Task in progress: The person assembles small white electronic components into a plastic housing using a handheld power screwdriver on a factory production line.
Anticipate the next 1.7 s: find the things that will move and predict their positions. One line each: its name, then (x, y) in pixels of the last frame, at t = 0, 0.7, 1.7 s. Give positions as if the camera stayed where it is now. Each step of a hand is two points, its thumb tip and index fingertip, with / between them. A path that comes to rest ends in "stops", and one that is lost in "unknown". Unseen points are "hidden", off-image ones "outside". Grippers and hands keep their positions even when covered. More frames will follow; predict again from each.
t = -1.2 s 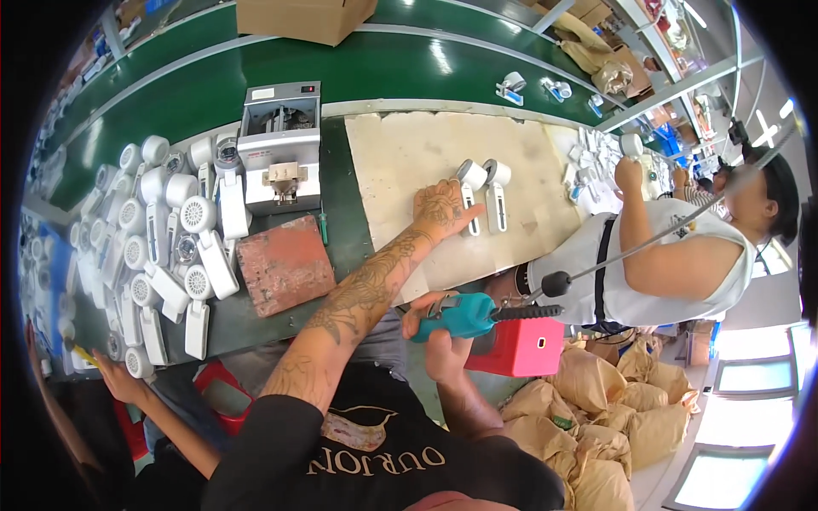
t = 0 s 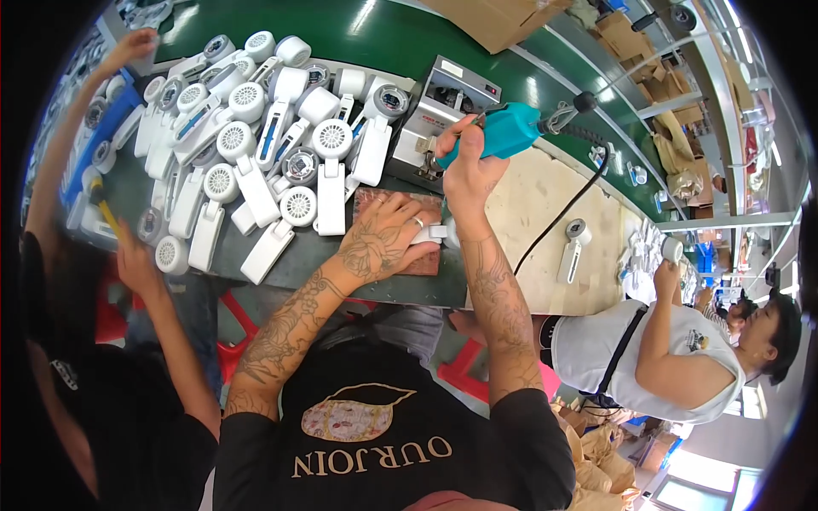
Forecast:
teal power screwdriver: (498, 133) (512, 184) (499, 131)
right hand: (471, 123)/(459, 124) (491, 179)/(468, 174) (471, 118)/(460, 121)

